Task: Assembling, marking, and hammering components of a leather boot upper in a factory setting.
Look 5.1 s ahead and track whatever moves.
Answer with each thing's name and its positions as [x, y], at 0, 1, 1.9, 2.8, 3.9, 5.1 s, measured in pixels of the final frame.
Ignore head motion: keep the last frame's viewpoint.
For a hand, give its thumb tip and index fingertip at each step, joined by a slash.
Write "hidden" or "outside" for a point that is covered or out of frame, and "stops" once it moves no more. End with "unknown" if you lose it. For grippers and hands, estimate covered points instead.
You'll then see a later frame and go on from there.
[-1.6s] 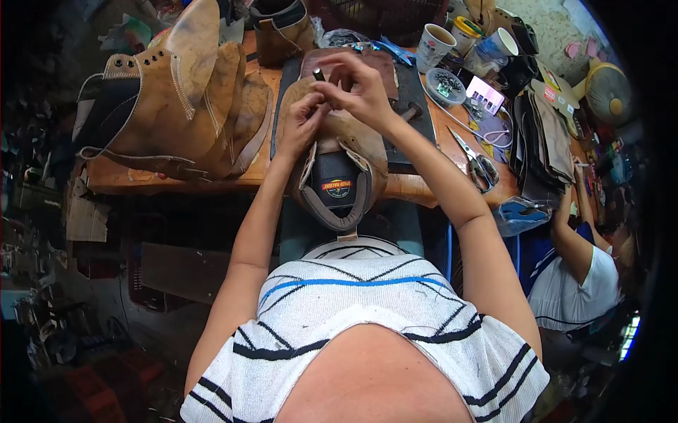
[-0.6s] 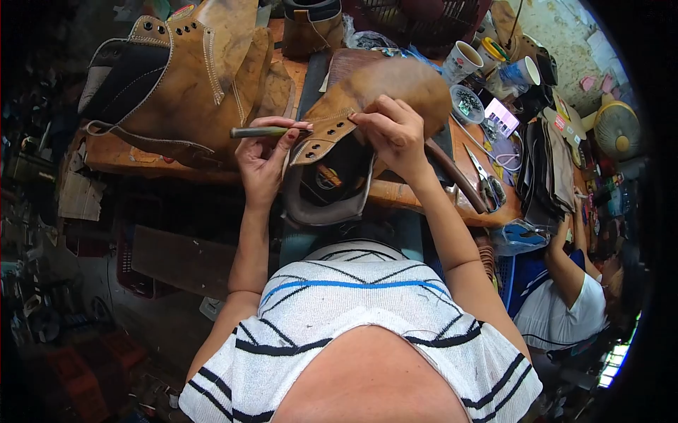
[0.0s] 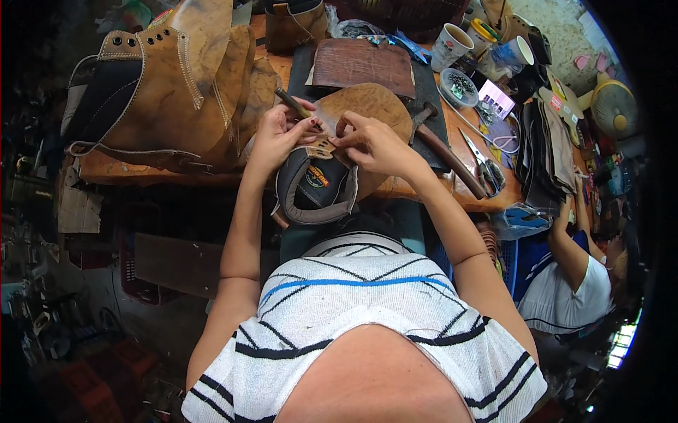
tan leather boot upper: [341, 150] [340, 149] [342, 147] [345, 152] [345, 149] [330, 165]
metal punch tool: [297, 107] [307, 104] [317, 110] [326, 113] [325, 113] [318, 105]
wooden-handled hammer: [443, 150] [443, 150] [433, 131] [368, 92] [383, 81] [464, 154]
left hand: [312, 119]/[311, 108] [312, 110]/[313, 104] [320, 124]/[321, 119] [324, 126]/[328, 121] [323, 127]/[328, 123] [315, 125]/[322, 121]

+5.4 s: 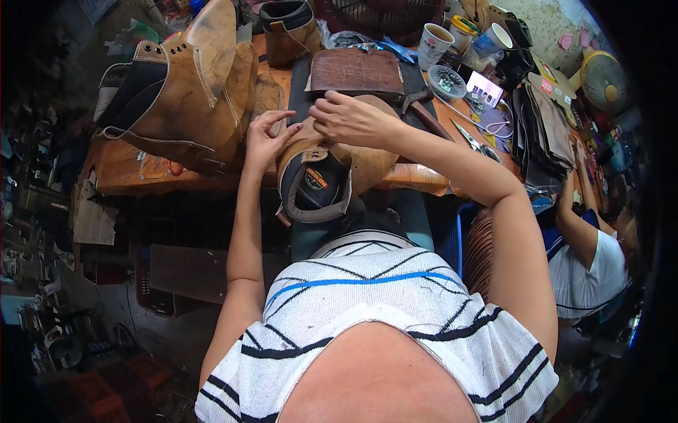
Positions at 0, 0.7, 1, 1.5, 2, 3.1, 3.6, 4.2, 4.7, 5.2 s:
tan leather boot upper: [334, 164] [336, 182] [337, 192] [347, 190] [344, 174] [342, 135] [352, 147] [349, 152] [346, 149] [298, 89]
metal punch tool: [327, 119] [362, 160] [378, 171] [394, 161] [445, 124] hidden hidden [430, 109] stops
left hand: [298, 127]/[296, 113] [343, 156]/[345, 154] [349, 166]/[353, 163] [353, 166]/[357, 146] [339, 177]/[341, 142] [276, 129]/[300, 117] [306, 165]/[318, 143] [308, 160]/[315, 136] [303, 149]/[313, 131] [254, 75]/[265, 66]
right hand: [332, 126]/[323, 116] [365, 160]/[377, 153] [375, 169]/[385, 173] [385, 169]/[394, 165] [437, 125]/[429, 140] [379, 120]/[353, 108] [396, 136]/[382, 110] [606, 160]/[595, 144] [600, 164]/[590, 150] [600, 169]/[590, 154]

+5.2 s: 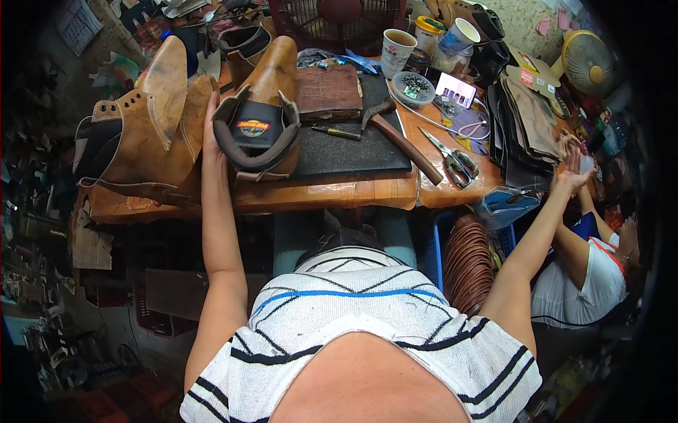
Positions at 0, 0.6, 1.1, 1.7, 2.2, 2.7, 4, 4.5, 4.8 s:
tan leather boot upper: [263, 114] [271, 137] stops
white paper slip: [586, 164] [403, 118] [387, 130] [376, 141] [368, 144] [359, 145] [358, 135] stops
left hand: [221, 104]/[232, 94] [220, 112]/[245, 108] [196, 167]/[207, 138] [341, 170]/[341, 135] [351, 158]/[352, 134] [346, 160]/[346, 132] [347, 147]/[344, 122] stops
right hand: [590, 161]/[578, 147] [417, 125]/[391, 114] [400, 138]/[374, 141] [391, 149]/[363, 129] [398, 153]/[376, 154] [390, 153]/[380, 155] [380, 142]/[374, 147] unknown

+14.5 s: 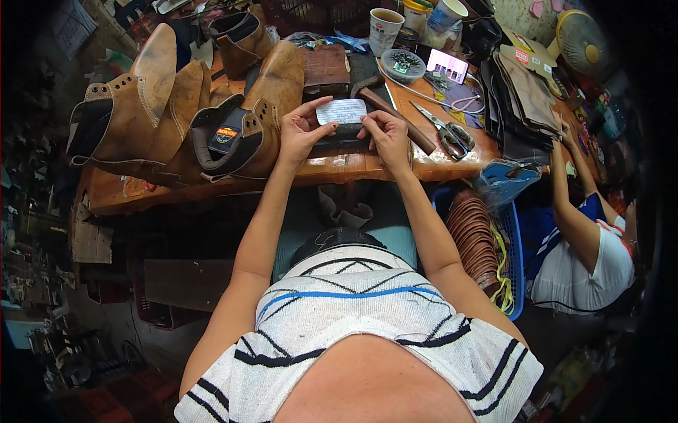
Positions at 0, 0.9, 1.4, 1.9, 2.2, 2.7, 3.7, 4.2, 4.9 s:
white paper slip: [341, 111] [341, 112] [340, 111] [303, 80] [308, 79] [324, 73] stops
white pen: hidden hidden hidden hidden hidden hidden [576, 182] [505, 125] [401, 35]
left hand: [335, 125]/[331, 97] [334, 124]/[329, 99] [332, 122]/[327, 99] [301, 91]/[293, 73] [303, 90]/[295, 73] [318, 83]/[314, 62] [329, 101]/[326, 78] [337, 104]/[331, 76] [348, 115]/[337, 77]
right hand: [363, 117]/[360, 125] [443, 103]/[447, 94] [535, 126]/[534, 133] [558, 166]/[565, 168] [557, 165]/[571, 166] [571, 170]/[563, 171] [580, 194]/[573, 187] [505, 116]/[507, 121] [377, 24]/[374, 24]

